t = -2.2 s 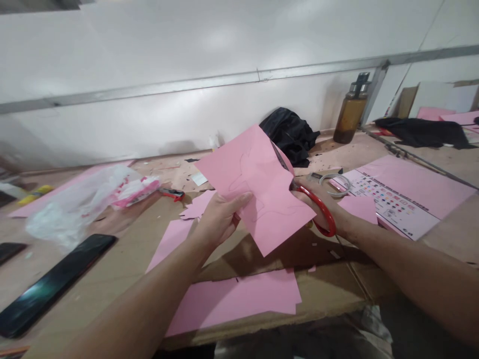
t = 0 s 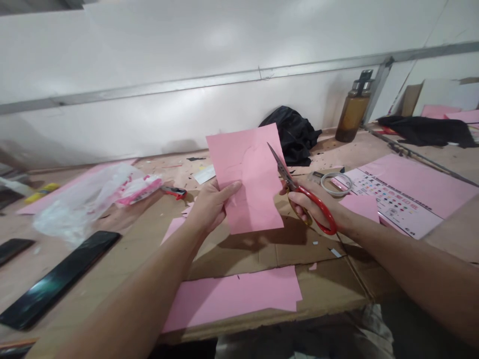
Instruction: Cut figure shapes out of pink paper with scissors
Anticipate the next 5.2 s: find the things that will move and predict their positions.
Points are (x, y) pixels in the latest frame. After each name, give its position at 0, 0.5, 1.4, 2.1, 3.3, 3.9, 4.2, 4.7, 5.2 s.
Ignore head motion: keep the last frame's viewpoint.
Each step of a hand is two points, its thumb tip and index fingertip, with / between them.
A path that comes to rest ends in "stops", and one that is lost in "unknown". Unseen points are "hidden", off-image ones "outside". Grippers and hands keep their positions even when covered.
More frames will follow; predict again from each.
pink paper sheet with drawn outline: (249, 177) (252, 180) (250, 177) (244, 176) (249, 181) (243, 179) (241, 179) (237, 182) (237, 183)
red-handled scissors: (296, 187) (297, 186) (296, 186) (294, 190) (295, 188) (293, 192) (292, 194) (290, 200) (290, 202)
left hand: (246, 185)/(244, 178) (250, 188)/(248, 181) (247, 187)/(246, 178) (239, 182)/(237, 179) (247, 188)/(246, 184) (237, 184)/(240, 179) (233, 184)/(237, 182) (228, 187)/(227, 188) unknown
right hand: (286, 196)/(285, 198) (287, 194)/(296, 202) (286, 194)/(288, 198) (285, 199)/(284, 202) (285, 197)/(287, 201) (283, 200)/(286, 204) (283, 202)/(289, 208) (285, 211)/(280, 211) (285, 215)/(279, 214)

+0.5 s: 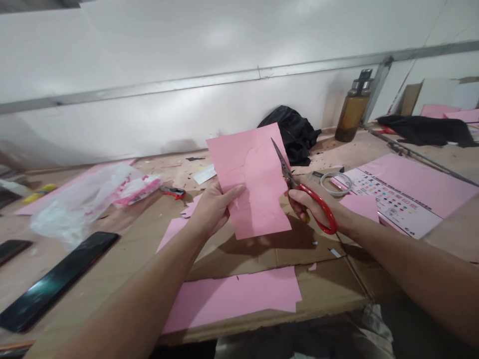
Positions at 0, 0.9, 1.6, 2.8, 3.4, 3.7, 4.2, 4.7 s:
pink paper sheet with drawn outline: (251, 179) (249, 177) (243, 176) (248, 181) (243, 178) (241, 179) (236, 182) (236, 183)
red-handled scissors: (296, 185) (296, 186) (293, 190) (294, 188) (293, 192) (292, 194) (290, 200) (290, 202)
left hand: (250, 188)/(247, 181) (247, 187)/(245, 178) (238, 182)/(236, 179) (247, 188)/(245, 184) (236, 184)/(239, 179) (233, 184)/(236, 182) (228, 187)/(227, 188) unknown
right hand: (286, 194)/(296, 202) (286, 194)/(288, 198) (284, 199)/(284, 202) (285, 196)/(287, 200) (283, 200)/(286, 204) (282, 202)/(289, 208) (284, 211)/(279, 211) (284, 215)/(279, 214)

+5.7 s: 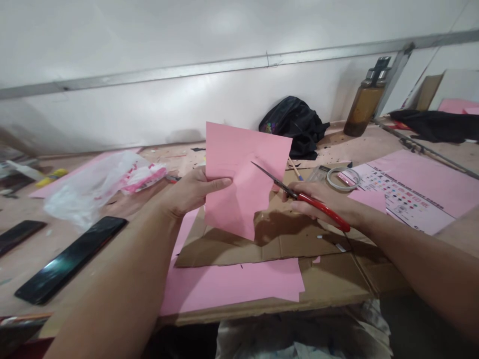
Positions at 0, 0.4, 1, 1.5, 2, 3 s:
right hand: (288, 210)/(283, 205) (290, 210)/(285, 206) (287, 211)/(284, 208) (289, 211)/(285, 208) (288, 210)/(284, 206) (290, 201)/(294, 207)

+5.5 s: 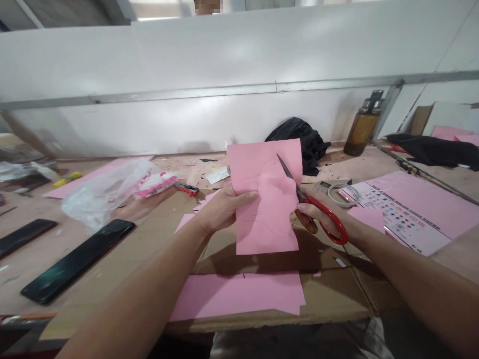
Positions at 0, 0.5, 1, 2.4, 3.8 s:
pink paper sheet with drawn outline: (266, 194) (267, 195) (269, 194) (275, 199) (272, 195)
left hand: (266, 196)/(254, 204) (265, 197)/(261, 200) (264, 196)/(265, 198) (272, 198)/(271, 202) (268, 196)/(270, 194)
right hand: (294, 208)/(304, 215) (298, 215)/(301, 214) (300, 213)/(305, 215) (303, 215)/(312, 225) (304, 211)/(310, 220)

